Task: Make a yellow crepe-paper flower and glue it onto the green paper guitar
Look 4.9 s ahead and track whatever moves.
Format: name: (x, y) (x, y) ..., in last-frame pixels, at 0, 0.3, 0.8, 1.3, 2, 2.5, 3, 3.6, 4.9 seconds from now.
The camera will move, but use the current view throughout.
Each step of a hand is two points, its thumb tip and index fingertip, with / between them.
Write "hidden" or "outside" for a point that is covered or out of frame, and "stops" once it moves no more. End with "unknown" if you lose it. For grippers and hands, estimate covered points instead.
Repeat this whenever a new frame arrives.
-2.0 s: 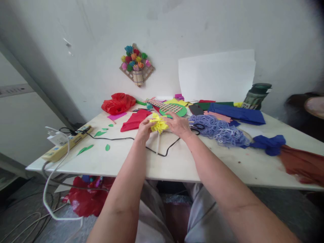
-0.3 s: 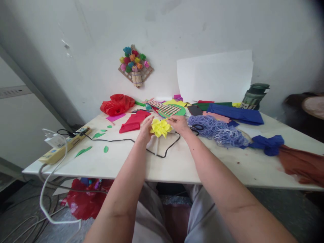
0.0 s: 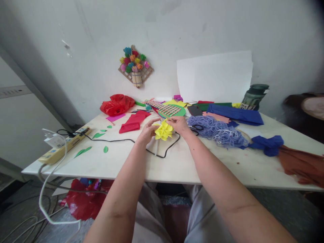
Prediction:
yellow crepe-paper flower: (164, 130) (163, 134) (158, 131) (159, 133) (160, 135) stops
thin wooden stick: (162, 118) (160, 120) (160, 121) (159, 122) stops
left hand: (159, 126)/(160, 120) (163, 127)/(161, 126) (157, 124)/(155, 124) (159, 125)/(156, 126) (161, 128)/(161, 127) (159, 126)/(158, 128) (159, 127)/(159, 129) (161, 127)/(162, 128) (161, 125)/(162, 129)
right hand: (166, 121)/(169, 125) (164, 124)/(163, 125) (165, 120)/(165, 123) (163, 124)/(160, 121) (163, 125)/(159, 123) (163, 126)/(158, 124) (163, 125)/(158, 124) (162, 125)/(160, 125) (163, 126)/(161, 127)

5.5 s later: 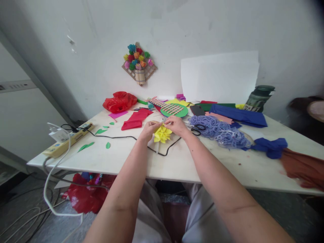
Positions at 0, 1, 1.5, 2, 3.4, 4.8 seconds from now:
yellow crepe-paper flower: (163, 134) (163, 132) (163, 131) (164, 129) (164, 127) (154, 119)
white hot glue gun: (158, 145) (158, 145) (158, 145) (158, 145) (158, 145) (164, 129)
left hand: (163, 124)/(162, 126) (163, 123)/(160, 127) (162, 124)/(162, 125) (162, 122)/(161, 126) (160, 122)/(163, 122) (147, 114)/(151, 119)
right hand: (164, 125)/(163, 125) (165, 124)/(164, 126) (165, 125)/(164, 126) (167, 125)/(166, 127) (167, 123)/(164, 124) (171, 130)/(169, 125)

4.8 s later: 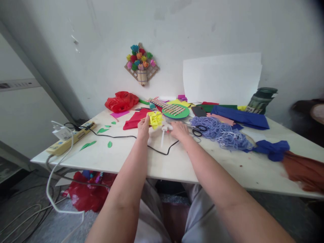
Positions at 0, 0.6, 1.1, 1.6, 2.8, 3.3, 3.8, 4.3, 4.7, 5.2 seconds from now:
yellow crepe-paper flower: (155, 119) (155, 121) (158, 124) (159, 124) (149, 118) (157, 120) (160, 123) (163, 126) stops
white hot glue gun: (166, 129) (181, 118) (176, 119) (175, 119) (175, 121) (167, 128) (170, 130) stops
thin wooden stick: hidden hidden hidden hidden (151, 114) (160, 116) (165, 118) (168, 122) stops
left hand: (149, 114)/(153, 119) (150, 116)/(152, 119) (153, 117)/(156, 121) (154, 117)/(156, 121) (144, 114)/(146, 116) (152, 117)/(154, 117) (156, 119)/(158, 119) (160, 121)/(162, 122) (156, 123)/(161, 121) (160, 125)/(161, 122)
right hand: (172, 130)/(171, 126) (181, 127)/(181, 126) (172, 126)/(174, 125) (172, 125)/(173, 123) (173, 128)/(174, 124) (172, 131)/(168, 125) (172, 121)/(172, 118) (170, 125)/(167, 122) stops

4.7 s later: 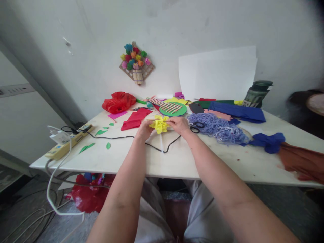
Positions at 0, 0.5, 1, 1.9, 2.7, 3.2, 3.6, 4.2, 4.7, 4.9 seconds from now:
yellow crepe-paper flower: (160, 125) (161, 125) (158, 123) (156, 123) (158, 124) (157, 123) (154, 120) (159, 121) (161, 121) (163, 122)
thin wooden stick: (165, 122) (165, 122) (166, 121) (168, 120) (169, 121) (170, 121) (173, 117) (168, 112) (163, 110) (163, 110)
left hand: (153, 122)/(158, 120) (157, 124)/(158, 121) (152, 122)/(156, 119) (150, 121)/(153, 116) (153, 123)/(155, 120) (151, 122)/(154, 119) (148, 120)/(150, 117) (152, 121)/(153, 117) (156, 122)/(157, 118) (157, 122)/(158, 119)
right hand: (168, 122)/(165, 121) (168, 123)/(165, 121) (169, 122)/(168, 121) (173, 120)/(173, 121) (175, 120)/(175, 121) (175, 120)/(176, 121) (177, 118)/(178, 119) (173, 117)/(177, 123) (168, 119)/(167, 115) (170, 117)/(170, 119)

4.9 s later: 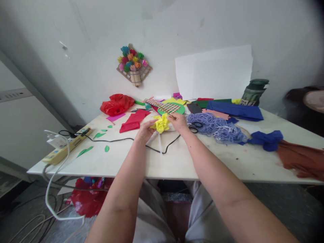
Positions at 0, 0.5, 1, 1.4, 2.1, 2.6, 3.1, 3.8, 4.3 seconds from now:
yellow crepe-paper flower: (161, 123) (160, 126) (161, 130) (160, 133) (157, 131) (157, 132) (156, 133) (156, 133) (159, 134)
thin wooden stick: (161, 111) (159, 111) (156, 115) (157, 117) (159, 120) (160, 121) stops
left hand: (155, 123)/(156, 120) (156, 121)/(152, 113) (157, 126)/(159, 121) (159, 124)/(157, 125) (158, 125)/(155, 125) (158, 125)/(156, 125) (158, 126)/(157, 126) (157, 125)/(157, 126) (159, 126)/(160, 127)
right hand: (168, 118)/(168, 119) (165, 119)/(166, 121) (163, 120)/(162, 121) (162, 121)/(161, 123) (163, 123)/(160, 119) (163, 124)/(159, 121) (162, 124)/(157, 122) (162, 124)/(157, 123) (161, 124)/(160, 126)

